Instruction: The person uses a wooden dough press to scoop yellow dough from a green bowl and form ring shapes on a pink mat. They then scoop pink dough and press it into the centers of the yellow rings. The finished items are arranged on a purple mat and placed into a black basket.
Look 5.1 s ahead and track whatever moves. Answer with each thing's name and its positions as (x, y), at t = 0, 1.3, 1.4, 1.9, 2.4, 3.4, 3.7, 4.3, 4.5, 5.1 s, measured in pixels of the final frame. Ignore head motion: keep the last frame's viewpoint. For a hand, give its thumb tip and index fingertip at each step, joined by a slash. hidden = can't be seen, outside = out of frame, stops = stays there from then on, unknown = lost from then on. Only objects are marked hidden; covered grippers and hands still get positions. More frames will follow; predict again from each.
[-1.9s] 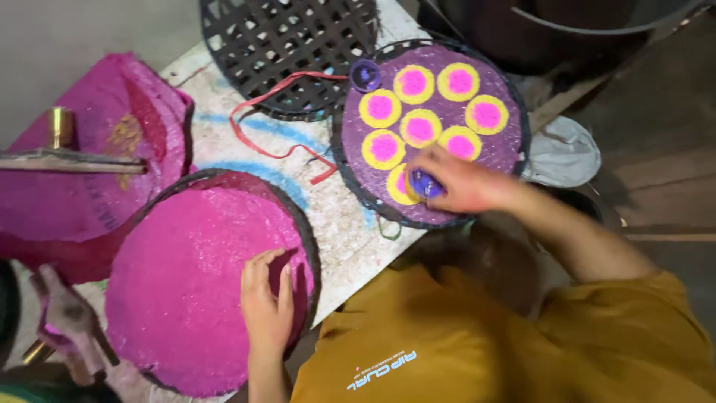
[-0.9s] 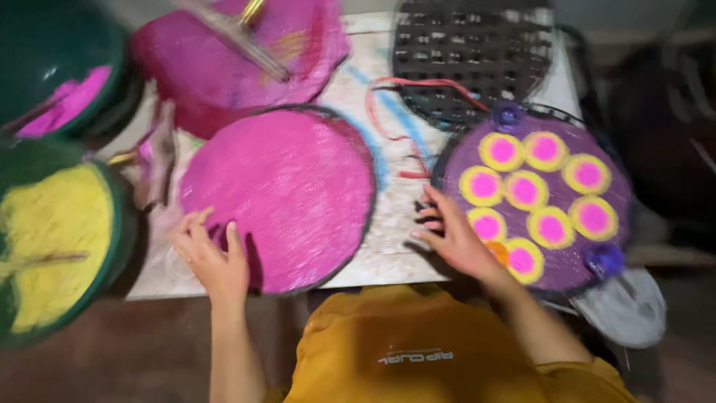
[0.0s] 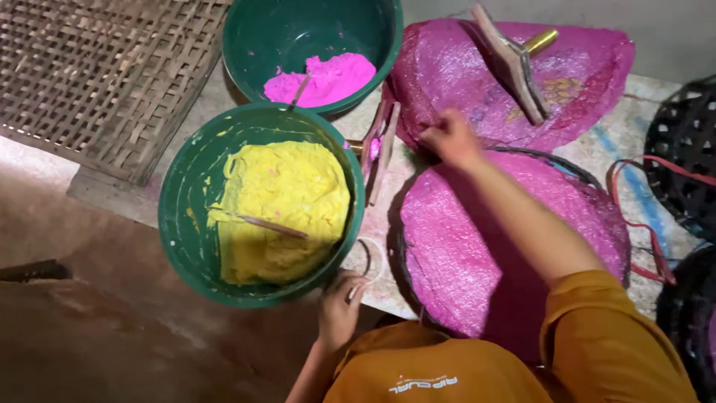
wooden dough press with brass tube: (377, 148) (485, 238) (472, 230) (470, 225) (453, 224) (644, 248) (703, 250) (711, 273) outside outside
black basket tray lined with pink mat: (509, 249) (509, 249) (509, 249) (509, 249) (509, 249) (509, 249) (509, 249) (536, 251) (538, 256) (511, 243)
white plastic ring mold: (361, 261) hidden hidden (443, 249) (443, 249) (453, 232) (441, 230) stops
left hand: (365, 287)/(364, 283) (384, 174)/(414, 187) (373, 175)/(400, 186) (379, 177)/(401, 190) (365, 172)/(388, 189) (464, 254)/(442, 193) (442, 196)/(423, 165) (432, 267)/(421, 242) (492, 298)/(511, 278) (502, 301)/(508, 289)
right hand: (431, 133)/(438, 126) (520, 246)/(516, 285) (508, 236)/(517, 276) (492, 236)/(508, 259) (479, 237)/(481, 244) (698, 306)/(625, 297) (676, 317)/(660, 297) (655, 313)/(687, 301) (667, 318)/(704, 307) (675, 333)/(702, 320)

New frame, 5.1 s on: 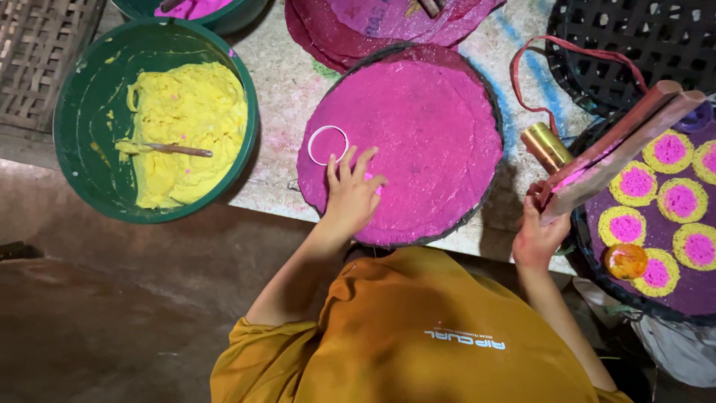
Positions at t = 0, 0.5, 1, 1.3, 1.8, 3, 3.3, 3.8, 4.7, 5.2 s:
wooden dough press with brass tube: (593, 166) (548, 140) (587, 134) (535, 116) (131, 291) outside outside outside outside outside
black basket tray lined with pink mat: (401, 146) (398, 146) (426, 143) (423, 127) stops
wooden spatula for pink dough: (170, 4) (170, 4) (170, 4) (170, 4) (170, 4) outside outside outside (69, 2) (89, 67)
left hand: (378, 196)/(383, 184) (302, 158)/(293, 149) (323, 166)/(323, 155) (317, 178)/(284, 148) (132, 316)/(163, 271) outside outside outside outside outside
right hand: (528, 199)/(550, 183) (494, 188)/(509, 181) (528, 173)/(550, 161) (508, 171)/(531, 156) (174, 289)/(173, 232) outside outside outside outside (31, 66)/(16, 40)

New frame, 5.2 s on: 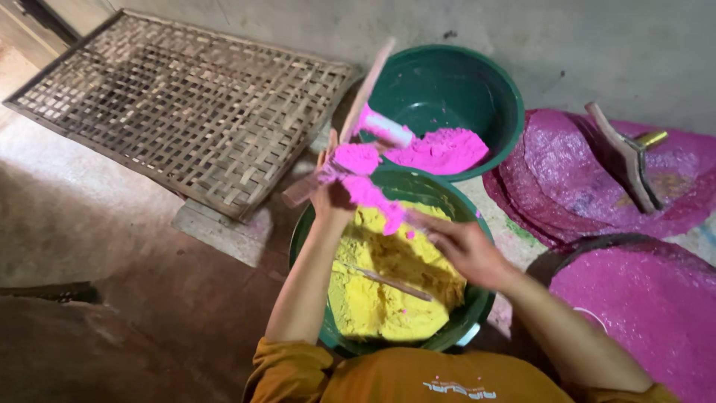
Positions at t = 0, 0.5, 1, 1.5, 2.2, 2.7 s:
wooden dough press with brass tube: (349, 159) (363, 170) (381, 217) (368, 220) (360, 183) (368, 170)
wooden spatula for pink dough: (403, 215) (439, 199) (485, 226) (483, 229) (403, 181) (418, 195)
left hand: (367, 168)/(359, 144) (374, 176)/(348, 138) (393, 246)/(396, 224) (391, 236)/(393, 216) (373, 188)/(363, 161) (380, 175)/(363, 141)
right hand: (432, 234)/(420, 208) (454, 215)/(446, 199) (465, 244)/(452, 232) (459, 240)/(451, 229) (430, 208)/(418, 175) (425, 204)/(419, 181)

